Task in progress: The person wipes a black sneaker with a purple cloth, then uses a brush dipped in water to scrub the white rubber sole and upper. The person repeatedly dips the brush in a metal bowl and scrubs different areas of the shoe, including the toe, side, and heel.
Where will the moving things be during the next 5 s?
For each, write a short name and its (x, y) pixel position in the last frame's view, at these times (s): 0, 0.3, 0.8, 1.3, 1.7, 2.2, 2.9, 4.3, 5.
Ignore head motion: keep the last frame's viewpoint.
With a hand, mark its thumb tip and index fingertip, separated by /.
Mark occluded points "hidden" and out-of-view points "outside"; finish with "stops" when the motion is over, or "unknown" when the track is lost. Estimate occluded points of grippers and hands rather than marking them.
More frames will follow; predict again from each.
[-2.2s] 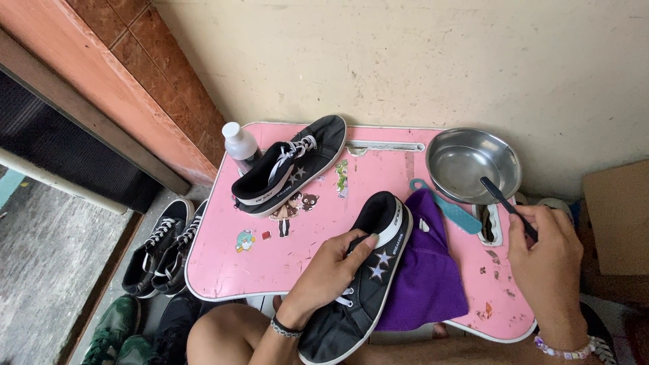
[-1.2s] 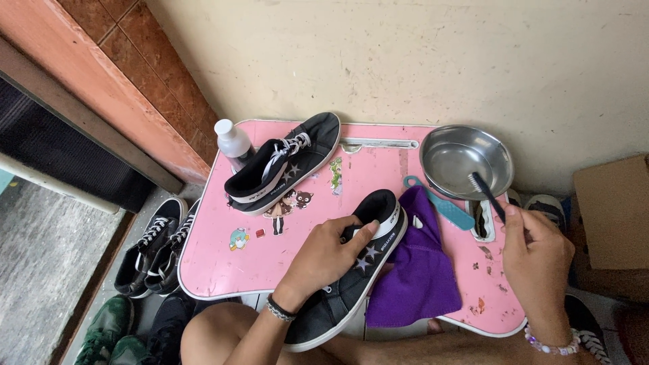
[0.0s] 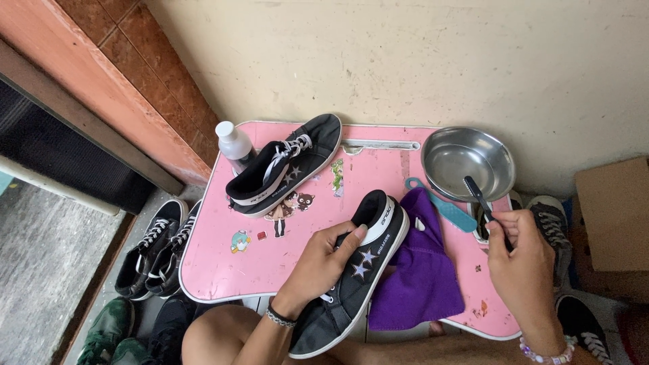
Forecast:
black toothbrush: (487, 211) (452, 230) (416, 251) (412, 251) (398, 266) (392, 271) (382, 288) (394, 310) (408, 297)
right hand: (493, 227)/(495, 220) (458, 248)/(459, 242) (425, 269)/(422, 265) (423, 271)/(418, 271) (407, 282)/(402, 284) (400, 287)/(396, 289) (388, 286)/(390, 290) (409, 316)/(404, 315) (414, 318)/(413, 319)

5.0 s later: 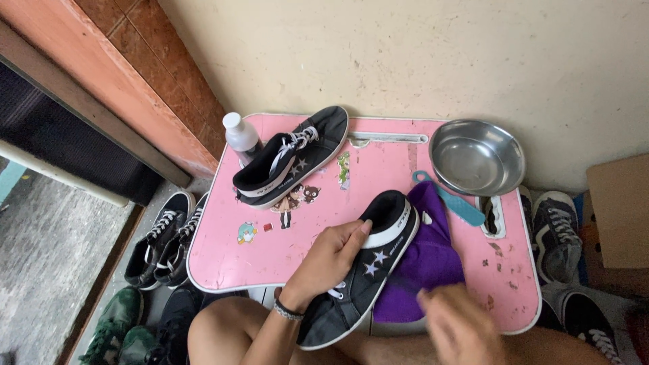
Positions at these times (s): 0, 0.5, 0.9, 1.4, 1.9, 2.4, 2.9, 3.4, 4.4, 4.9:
black sneaker with white stars: (360, 271) (358, 271) (359, 270) (359, 271) (358, 272) (359, 272) (360, 273) (358, 271) (351, 265) (340, 259)
black toothbrush: (414, 291) (417, 271) (387, 311) (396, 294) (395, 295) (433, 261) (478, 164) (503, 201) (494, 202) (484, 205)
left hand: (370, 228)/(353, 250) (369, 229)/(355, 250) (370, 229)/(353, 250) (369, 228)/(352, 250) (369, 228)/(352, 250) (376, 233)/(368, 248) (384, 239)/(376, 251) (380, 233)/(375, 246) (382, 237)/(364, 245) (417, 237)/(384, 232)
right hand: (419, 313)/(418, 313) (421, 302)/(425, 307) (404, 318)/(401, 301) (408, 301)/(404, 299) (408, 297)/(406, 301) (449, 268)/(443, 271) (488, 169)/(484, 167) (511, 208)/(512, 210) (501, 218)/(503, 214) (492, 219)/(495, 214)

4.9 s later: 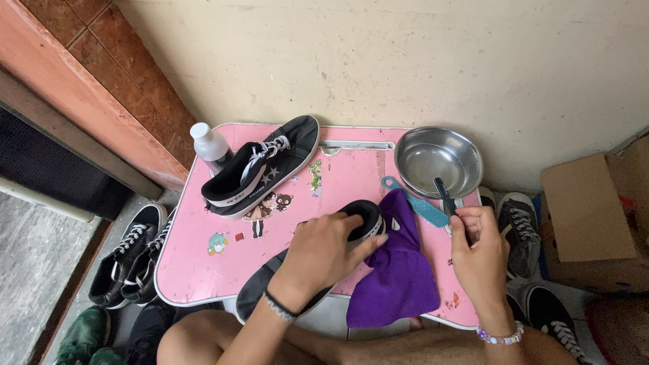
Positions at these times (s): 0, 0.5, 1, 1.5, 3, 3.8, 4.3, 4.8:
black toothbrush: (449, 207) (451, 205) (449, 206) (456, 206) (398, 240) (389, 255) (406, 244) (397, 231)
left hand: (385, 240)/(355, 237) (367, 210)/(344, 229) (364, 212)/(353, 233) (364, 213)/(348, 232) (358, 215)/(364, 228) (360, 220)/(360, 228) (361, 222)/(350, 229) (361, 222)/(355, 230)
right hand: (457, 220)/(459, 216) (458, 219)/(462, 215) (455, 221)/(460, 217) (467, 216)/(466, 221) (402, 256)/(402, 254) (396, 262)/(398, 269) (399, 250)/(400, 257) (399, 246)/(401, 254)

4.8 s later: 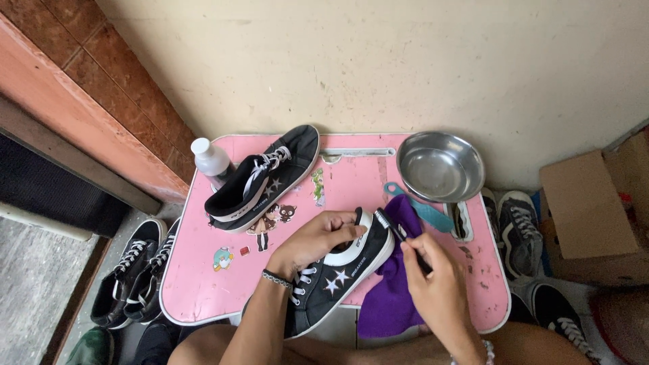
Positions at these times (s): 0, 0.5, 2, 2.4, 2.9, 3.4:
black toothbrush: (402, 239) (420, 260) (396, 257) (394, 248) (395, 250) (413, 256)
purple cloth: (392, 278) (392, 278) (400, 260) stops
right hand: (404, 254)/(406, 262) (416, 291)/(426, 261) (402, 268)/(396, 283) (400, 259)/(397, 276) (405, 254)/(388, 269) (415, 277)/(404, 291)

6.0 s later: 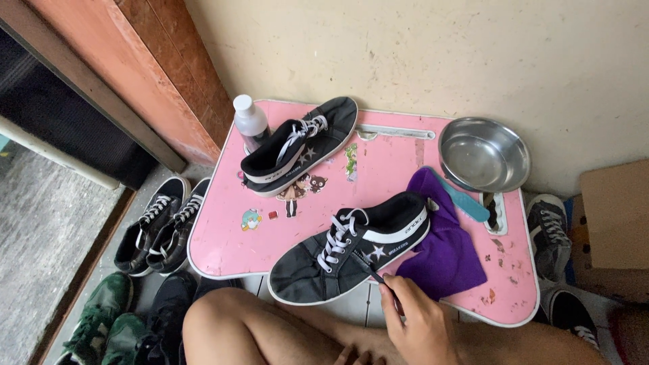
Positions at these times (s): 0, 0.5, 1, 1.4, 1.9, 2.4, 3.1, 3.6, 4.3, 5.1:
black sneaker with white stars: (352, 251) (352, 251) (352, 251) (353, 253) (355, 247) (357, 247) (356, 248) (359, 247) (364, 245) (367, 241)
black toothbrush: (377, 277) (497, 197) (487, 160) (505, 175) (505, 199) (507, 196) (508, 196) (500, 199) (476, 213) (393, 266)
right hand: (388, 288)/(388, 278) (492, 211)/(495, 211) (495, 167)/(500, 163) (509, 184)/(518, 183) (510, 209)/(519, 208) (510, 204)/(523, 207) (509, 209)/(520, 209) (499, 211)/(510, 211) (482, 229)/(489, 227) (400, 281)/(404, 285)

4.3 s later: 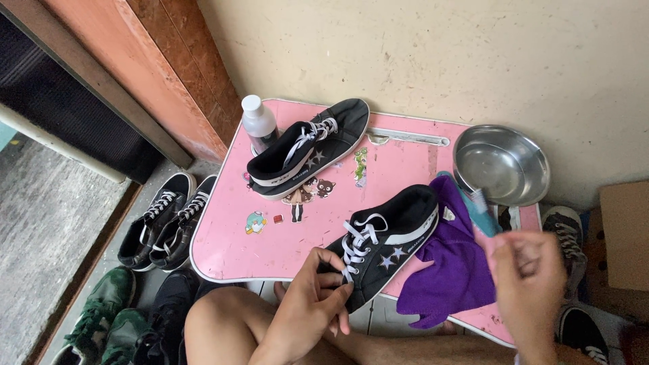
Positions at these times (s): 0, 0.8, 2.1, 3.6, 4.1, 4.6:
black toothbrush: (490, 225) (401, 277) (376, 306) (415, 282) (408, 288) (395, 286)
left hand: (351, 284)/(342, 275) (347, 264)/(358, 244) (344, 259)/(352, 237) stops
right hand: (496, 242)/(503, 241) (407, 293)/(411, 297) (394, 316)/(388, 320) (413, 304)/(415, 309) (415, 302)/(414, 303) (402, 298)/(402, 303)

